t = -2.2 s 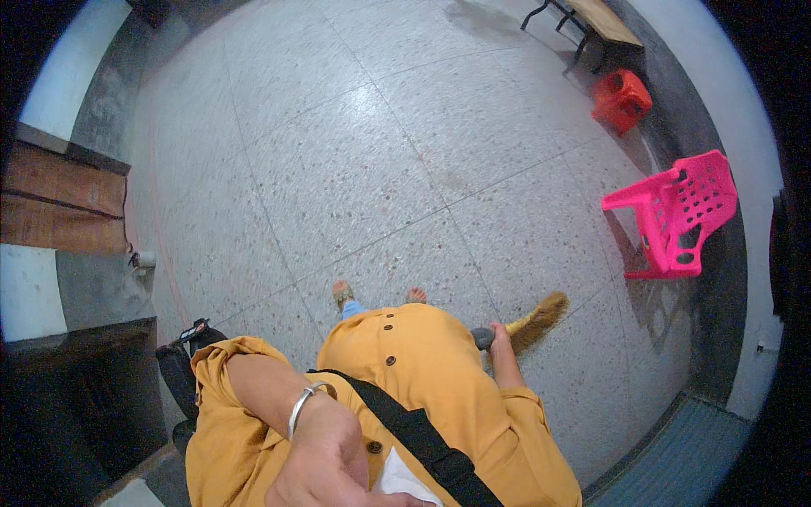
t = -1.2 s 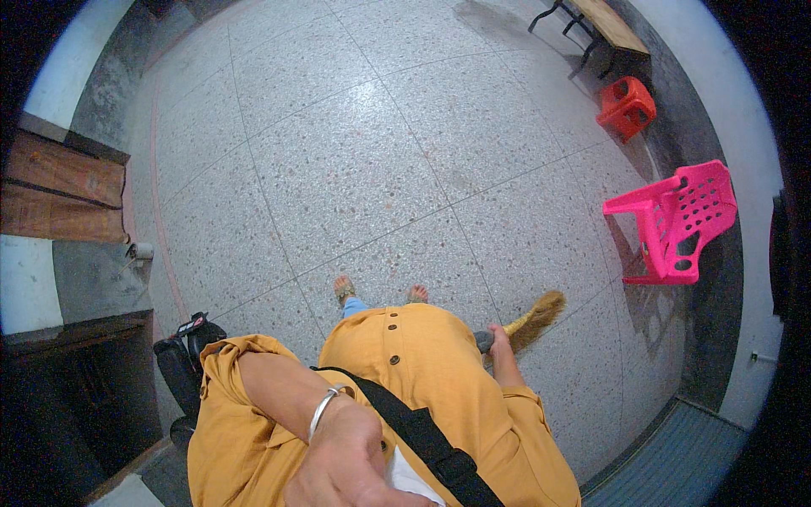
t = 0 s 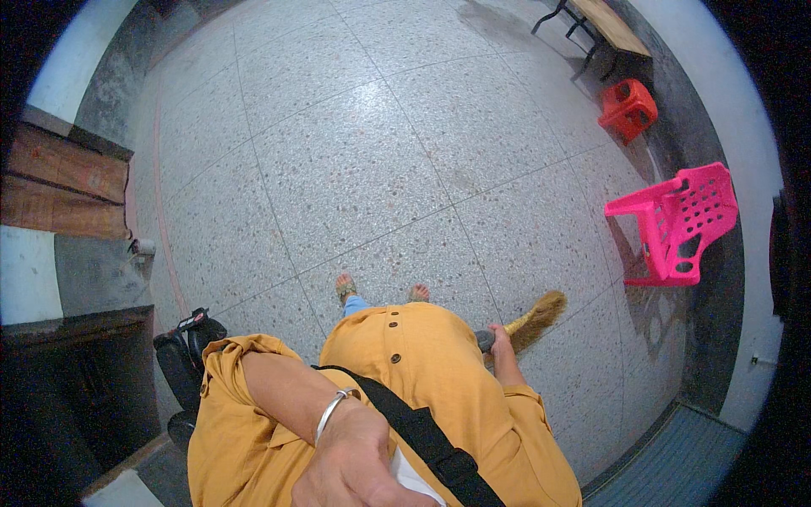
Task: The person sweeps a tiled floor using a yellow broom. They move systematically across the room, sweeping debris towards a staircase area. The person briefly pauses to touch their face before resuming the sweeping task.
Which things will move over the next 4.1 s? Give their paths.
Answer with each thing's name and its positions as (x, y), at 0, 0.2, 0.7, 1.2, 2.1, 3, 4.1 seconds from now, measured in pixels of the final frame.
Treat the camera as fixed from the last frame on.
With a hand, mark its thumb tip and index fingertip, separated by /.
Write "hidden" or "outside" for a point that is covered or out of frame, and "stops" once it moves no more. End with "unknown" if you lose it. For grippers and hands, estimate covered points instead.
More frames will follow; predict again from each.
yellow straw broom: (521, 323) (521, 322) (522, 322) (521, 322) (522, 323) (522, 322) (506, 294)
right hand: (487, 324)/(485, 328) (487, 324)/(485, 328) (488, 324)/(485, 327) (487, 324)/(486, 328) (488, 325)/(488, 328) (489, 323)/(488, 328) (477, 279)/(473, 283)

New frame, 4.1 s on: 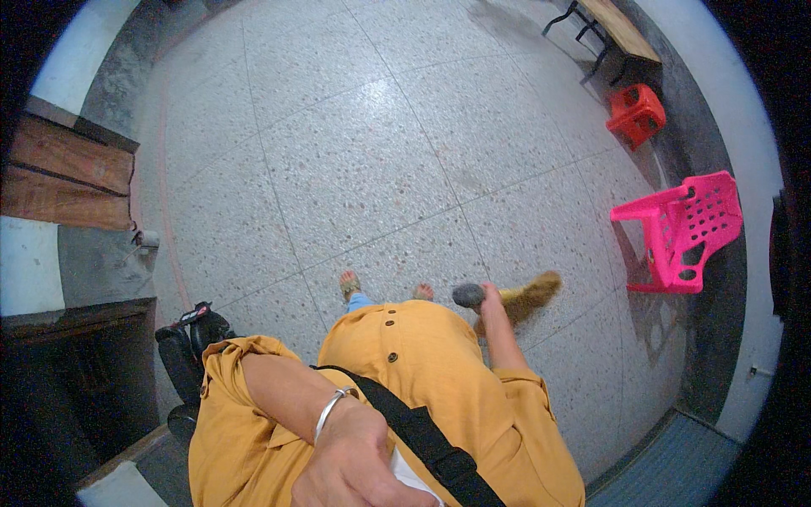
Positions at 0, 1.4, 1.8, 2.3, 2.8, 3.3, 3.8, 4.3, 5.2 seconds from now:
yellow straw broom: (512, 297) (551, 336) (522, 268) (571, 282) (504, 179) (580, 218) (636, 233) (551, 165) (536, 147)
left hand: outside outside (602, 503)/(578, 499) (629, 337)/(629, 318) (622, 227)/(597, 199) (657, 178)/(632, 154) (691, 163)/(678, 150) (689, 155)/(676, 144) (630, 117)/(607, 111)
right hand: (483, 280)/(479, 284) (525, 327)/(521, 330) (513, 291)/(506, 293) (546, 291)/(550, 291) (498, 206)/(497, 206) (559, 239)/(563, 239) (627, 225)/(619, 229) (520, 169)/(531, 175) (519, 162)/(519, 165)

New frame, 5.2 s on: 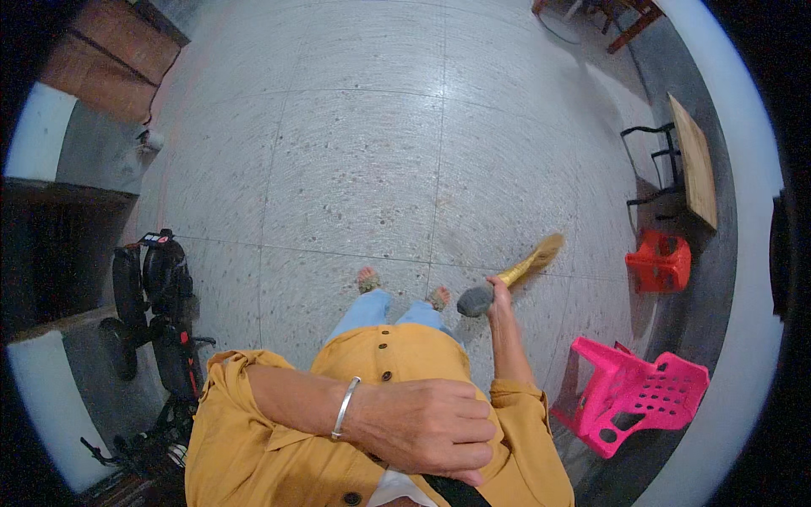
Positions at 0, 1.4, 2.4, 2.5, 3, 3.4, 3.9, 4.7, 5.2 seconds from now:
yellow straw broom: (517, 271) (565, 279) (521, 96) (540, 113) (458, 67) (512, 54) (591, 142) (511, 35) (456, 14)
left hand: (478, 477)/(463, 452) (576, 231)/(551, 207) (604, 62)/(583, 52) (590, 39)/(569, 32) outside outside outside outside outside
right hand: (489, 276)/(488, 279) (542, 255)/(537, 258) (517, 130)/(521, 128) (525, 141)/(532, 139) (437, 85)/(443, 87) (508, 74)/(510, 78) (568, 127)/(564, 129) (496, 45)/(502, 47) (473, 32)/(468, 30)

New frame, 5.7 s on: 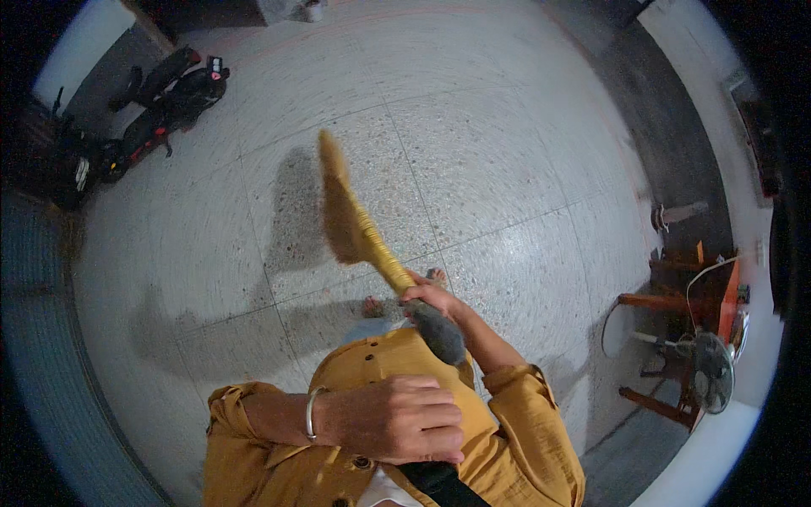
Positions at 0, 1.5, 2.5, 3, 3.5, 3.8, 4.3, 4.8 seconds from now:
yellow straw broom: (371, 245) (424, 176) (433, 103) (512, 78) (554, 97) (565, 153) (521, 144) (515, 27)
left hand: (454, 460)/(440, 440) (639, 261)/(626, 248) (575, 74)/(562, 66) (586, 32)/(578, 27) outside outside outside outside
right hand: (404, 296)/(397, 274) (455, 214)/(442, 202) (466, 141)/(456, 135) (537, 101)/(529, 100) (546, 122)/(559, 122) (540, 158)/(543, 161) (508, 123)/(501, 120) (504, 22)/(499, 23)

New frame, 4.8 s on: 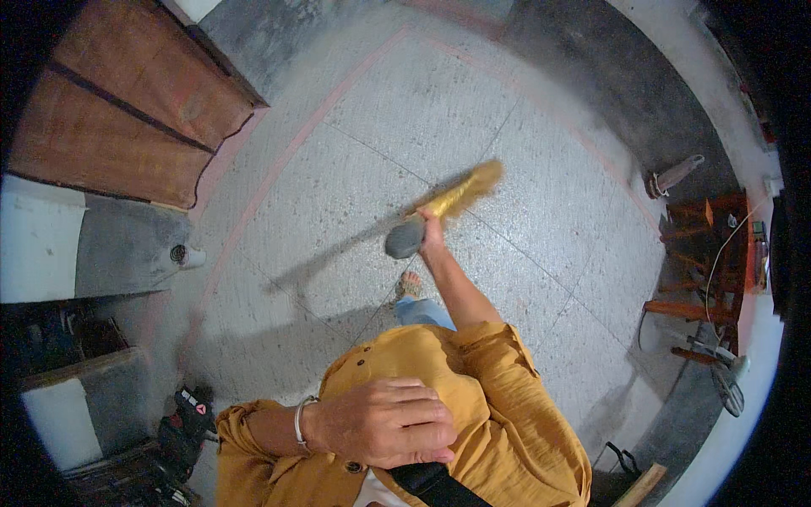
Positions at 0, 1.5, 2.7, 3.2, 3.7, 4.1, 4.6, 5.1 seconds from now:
yellow straw broom: (444, 204) (462, 139) (452, 63) (391, 20) (490, 34) (504, 50) outside outside
left hand: (449, 458)/(439, 438) outside outside outside outside outside outside outside
right hand: (422, 209)/(416, 212) (455, 166)/(452, 172) (433, 75)/(432, 79) (377, 31)/(378, 35) (474, 46)/(477, 48) (480, 53)/(480, 56) (468, 6)/(465, 10) (467, 7)/(467, 12)

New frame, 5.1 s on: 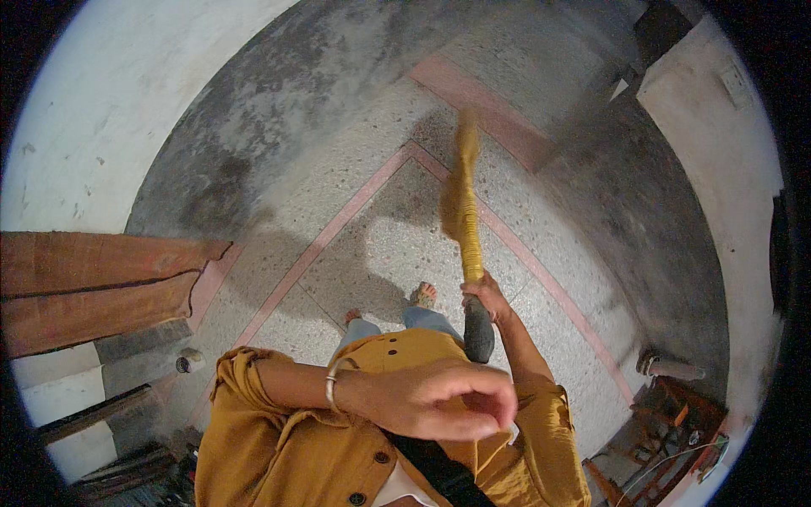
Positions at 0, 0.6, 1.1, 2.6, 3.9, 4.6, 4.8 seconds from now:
yellow straw broom: (469, 228) (431, 235) (406, 163) (535, 107) (579, 72) (533, 26) (538, 18)
left hand: (494, 432)/(499, 424) (405, 315)/(411, 315) (378, 193)/(386, 196) (552, 63)/(554, 68) outside outside outside
right hand: (463, 289)/(468, 274) (468, 275)/(462, 262) (444, 220)/(439, 204) (561, 146)/(557, 142) (563, 74)/(562, 79) (564, 44)/(555, 46) (569, 34)/(561, 33)

